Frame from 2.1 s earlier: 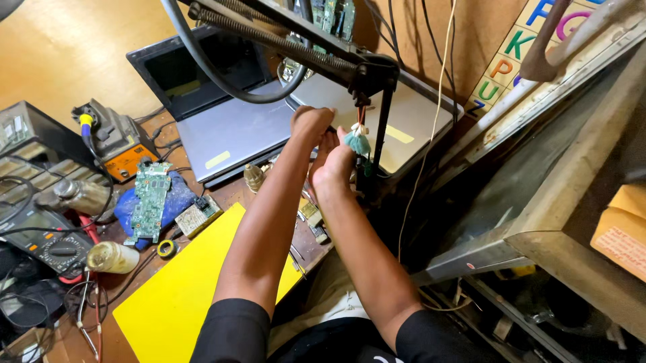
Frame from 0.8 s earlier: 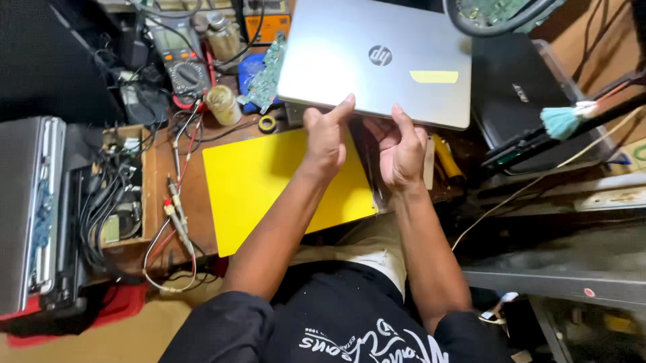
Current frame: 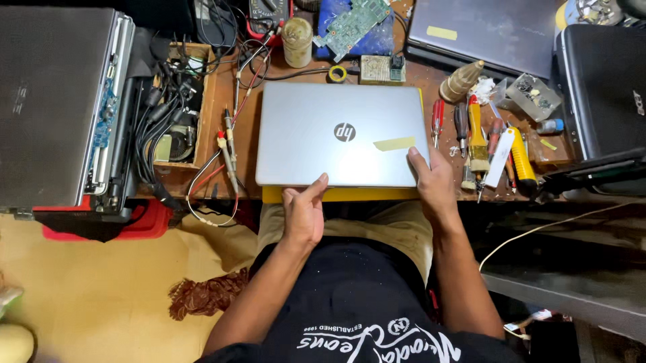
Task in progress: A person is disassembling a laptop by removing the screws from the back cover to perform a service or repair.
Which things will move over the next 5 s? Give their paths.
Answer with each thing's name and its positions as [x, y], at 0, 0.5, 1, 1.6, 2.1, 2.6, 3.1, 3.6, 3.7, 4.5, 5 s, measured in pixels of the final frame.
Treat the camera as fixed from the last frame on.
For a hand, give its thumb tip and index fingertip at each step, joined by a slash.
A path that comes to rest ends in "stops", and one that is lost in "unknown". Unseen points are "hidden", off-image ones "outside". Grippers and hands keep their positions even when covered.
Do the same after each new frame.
silver HP laptop: [343, 134] [346, 136] [343, 134] [341, 137] [352, 103] [346, 144] [342, 140] stops
left hand: [329, 173]/[309, 167] [323, 182]/[338, 197] [297, 143]/[303, 142] [283, 128]/[263, 135] [211, 112]/[250, 82] [278, 142]/[268, 100] [282, 138]/[282, 107] [285, 135]/[284, 104] [286, 133]/[285, 103] [273, 181]/[274, 170] [269, 189]/[264, 167]
right hand: [410, 146]/[408, 140] [414, 141]/[419, 156] [426, 156]/[423, 155] [399, 140]/[422, 132] [485, 118]/[500, 103] [413, 144]/[412, 105] [398, 132]/[409, 101] [396, 130]/[409, 103] [394, 129]/[408, 102] [303, 185]/[300, 173] [276, 184]/[271, 183]

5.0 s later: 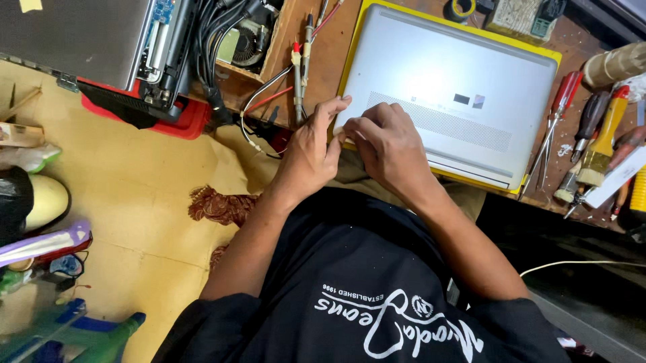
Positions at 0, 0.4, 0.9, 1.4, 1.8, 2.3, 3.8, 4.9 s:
long gray rubber foot strip: [429, 152] [428, 150] [427, 150] [426, 149] [432, 151] [425, 148] [422, 148] [455, 151]
left hand: [344, 134]/[349, 107] [341, 133]/[345, 103] [340, 133]/[347, 104] [344, 132]/[351, 104] [349, 132]/[361, 110] [489, 177]/[497, 161] [492, 177]/[498, 158] [440, 155]/[447, 150]
right hand: [353, 131]/[349, 128] [352, 132]/[349, 128] [350, 130]/[351, 125] [349, 132]/[352, 125] [404, 146]/[411, 140] [495, 175]/[523, 172] [496, 176]/[515, 178] [513, 169]/[505, 170]

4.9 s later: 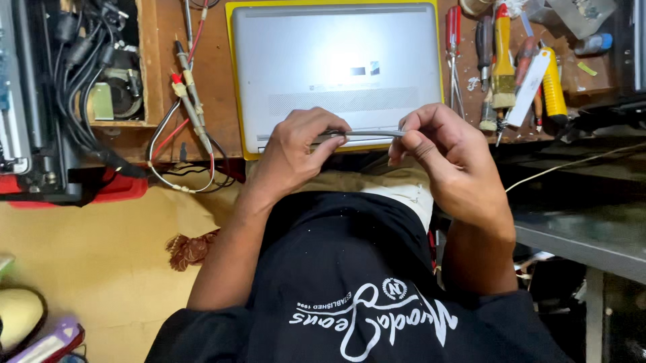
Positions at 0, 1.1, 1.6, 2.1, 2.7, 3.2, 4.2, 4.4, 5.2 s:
long gray rubber foot strip: [353, 132] [342, 120] stops
red-handled screwdriver: [453, 53] [453, 53] [453, 53] [453, 53] [453, 53] [448, 52] [487, 103] [481, 101] [458, 107]
left hand: [346, 139]/[350, 132] [324, 122]/[321, 120] [345, 137]/[331, 103] [365, 157]/[329, 97] [422, 171]/[410, 115] [430, 170]/[430, 118] [358, 137]/[331, 80] stops
right hand: [402, 133]/[398, 136] [430, 113]/[432, 112] [421, 108]/[435, 95] [363, 150]/[379, 102] [451, 123]/[458, 118] [457, 112]/[462, 111] [526, 88]/[480, 84] [552, 105]/[478, 102] [509, 123]/[450, 93]

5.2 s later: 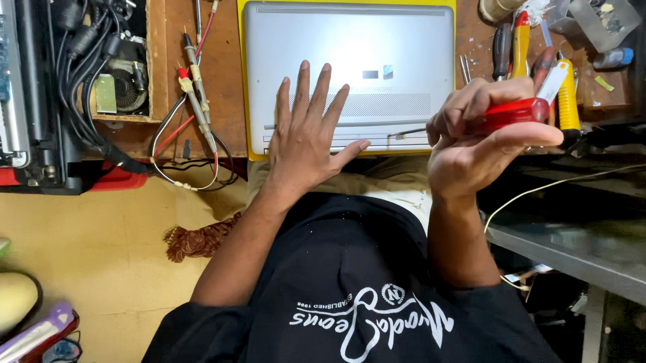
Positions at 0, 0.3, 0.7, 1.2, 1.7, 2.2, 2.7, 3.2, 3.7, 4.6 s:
red-handled screwdriver: [482, 120] [460, 119] [474, 130] [478, 133] [462, 132] [460, 119] [467, 105] [465, 102] [456, 113] [576, 75]
left hand: [369, 141]/[346, 85] [398, 153]/[410, 111] [413, 135]/[418, 146] [408, 130]/[391, 147] [412, 131]/[401, 148] [419, 131]/[416, 143] [383, 142]/[392, 112] [385, 137]/[388, 129] [390, 141]/[389, 129] [431, 102]/[440, 79]
right hand: [546, 146]/[477, 106] [521, 122]/[456, 120] [534, 112]/[476, 123] [501, 125]/[480, 146] [556, 131]/[477, 97] [444, 134]/[435, 104] [406, 125]/[416, 105] [409, 121]/[409, 114] [407, 125]/[405, 117] [490, 77]/[519, 79]

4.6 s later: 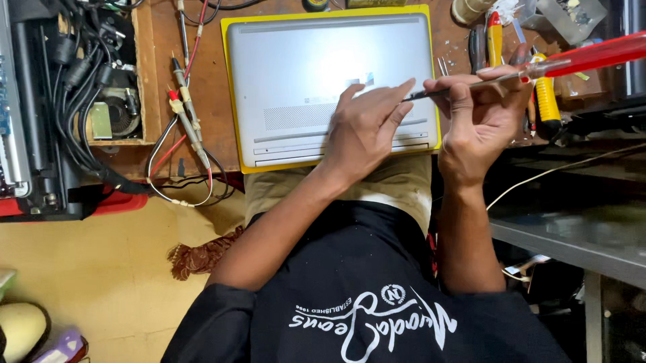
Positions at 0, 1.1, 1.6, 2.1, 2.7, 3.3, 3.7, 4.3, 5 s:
red-handled screwdriver: [530, 73] [533, 17] [502, 25] [495, 21] [512, 28] [504, 27] [505, 31] [516, 17] [562, 5]
left hand: [408, 107]/[414, 84] [455, 70]/[458, 71] [453, 75]/[463, 56] [442, 71]/[458, 55] [408, 80]/[413, 75] [409, 82]/[413, 77] [408, 80]/[413, 77] [412, 77]/[416, 72] [413, 76]/[416, 68]
right hand: [458, 80]/[483, 80] [514, 2]/outside outside/[528, 8] [451, 30]/[461, 31] [463, 40]/[465, 38] [468, 43]/[456, 43] [457, 46]/[457, 47] [450, 45]/[465, 36] [495, 29]/[493, 19]

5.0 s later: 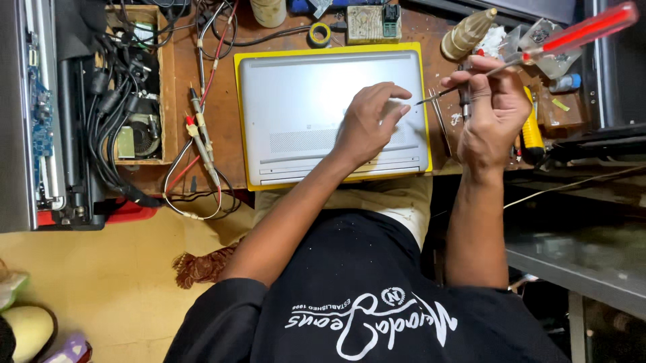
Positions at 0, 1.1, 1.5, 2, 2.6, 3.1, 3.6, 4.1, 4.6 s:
red-handled screwdriver: [530, 55] [317, 61] [277, 77] [232, 85] [206, 69] [195, 63] [201, 70] [215, 68] [224, 77]
left hand: [406, 107]/[408, 100] [235, 125]/[241, 112] [236, 136]/[230, 120] [254, 130]/[253, 103] [241, 115]/[251, 125] [229, 118]/[238, 131] [236, 110]/[244, 120] [244, 106]/[250, 108] [251, 110]/[253, 105]
right hand: [475, 72]/[472, 64] [277, 89]/[284, 85] [252, 98]/[252, 99] [217, 111]/[218, 97] [175, 44]/[194, 75] [189, 23]/[176, 59] [177, 41]/[201, 78] [220, 12]/[195, 42] [223, 31]/[208, 69]

